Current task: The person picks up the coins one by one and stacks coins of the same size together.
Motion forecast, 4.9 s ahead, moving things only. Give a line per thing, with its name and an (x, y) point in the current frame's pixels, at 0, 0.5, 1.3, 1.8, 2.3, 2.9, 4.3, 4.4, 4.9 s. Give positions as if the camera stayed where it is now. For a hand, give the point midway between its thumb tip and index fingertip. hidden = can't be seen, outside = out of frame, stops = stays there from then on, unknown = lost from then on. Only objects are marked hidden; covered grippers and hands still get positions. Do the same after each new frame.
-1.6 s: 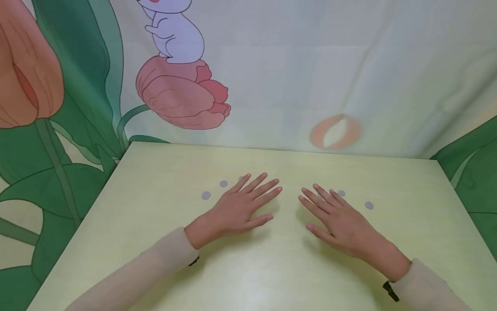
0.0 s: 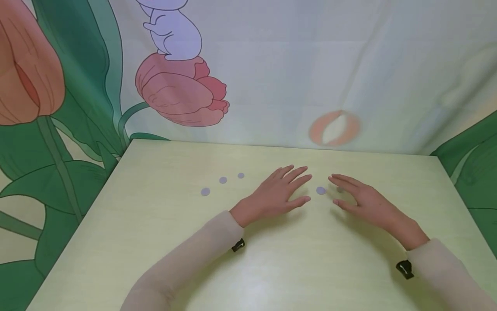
large silver coin: (321, 191) (321, 191) (321, 189) (320, 189) (319, 190) (319, 190) (311, 193) (310, 194) (307, 195)
right hand: (317, 186) (317, 185) (312, 189) (310, 187) (309, 186) (309, 187) (301, 189) stops

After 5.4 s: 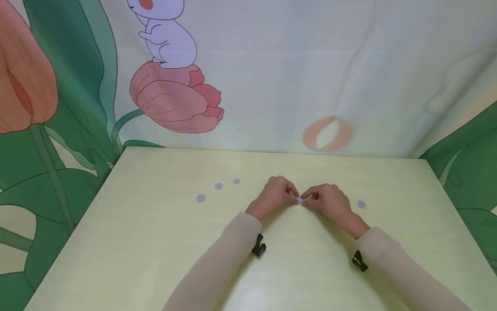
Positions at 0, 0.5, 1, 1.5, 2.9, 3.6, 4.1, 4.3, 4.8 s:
large silver coin: (300, 200) (296, 202) (289, 203) (285, 206) (281, 207) stops
left hand: (288, 194) (285, 196) (280, 198) (276, 200) (271, 202) (247, 194) (216, 191) (206, 191) (200, 193)
right hand: (290, 196) (286, 197) (281, 198) (277, 199) (274, 202) stops

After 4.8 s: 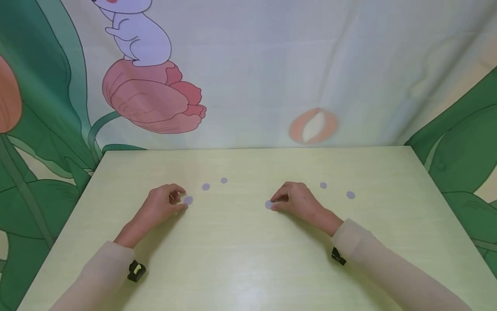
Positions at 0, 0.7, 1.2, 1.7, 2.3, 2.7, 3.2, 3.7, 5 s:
large silver coin: (189, 200) (189, 200) (189, 200) (189, 200) (189, 202) (191, 202) (190, 202) (190, 198) (251, 200)
left hand: (188, 195) (189, 198) (189, 197) (190, 197) (190, 197) (192, 197) (193, 198) (193, 195) (245, 198)

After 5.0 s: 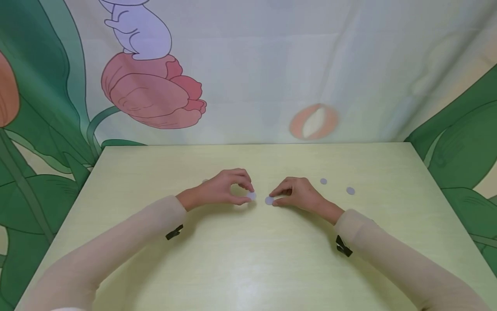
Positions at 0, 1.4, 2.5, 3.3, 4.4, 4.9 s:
large silver coin: (252, 196) (269, 200) stops
left hand: (245, 194) (262, 197) stops
right hand: (264, 196) (266, 196) (265, 196) (291, 185) (334, 183) (334, 187)

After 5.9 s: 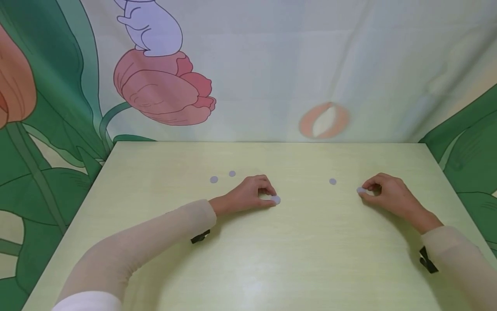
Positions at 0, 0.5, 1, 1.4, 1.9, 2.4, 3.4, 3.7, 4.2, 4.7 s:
medium silver coin: (361, 190) (358, 189) (355, 188) (353, 185) (352, 182) (345, 183) (317, 193) (312, 194) (310, 192) (302, 195)
right hand: (344, 188) (341, 187) (340, 186) (338, 184) (337, 181) (330, 182) (307, 192) (302, 192) (299, 191) (292, 193)

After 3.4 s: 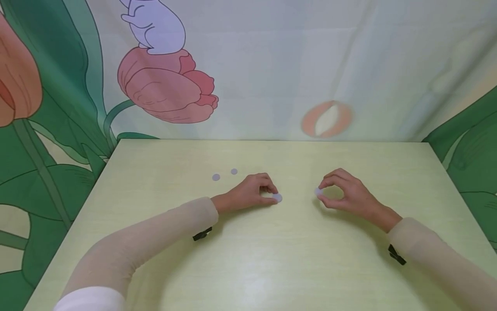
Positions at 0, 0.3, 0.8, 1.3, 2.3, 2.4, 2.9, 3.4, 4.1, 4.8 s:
medium silver coin: (318, 192) (314, 192) (311, 190) (303, 194) (295, 198) stops
left hand: (269, 194) (269, 194) (269, 194) (269, 194) (269, 195) (269, 194) (250, 174) (221, 167) (216, 176) (216, 176)
right hand: (308, 190) (303, 191) (301, 189) (293, 192) (286, 194) stops

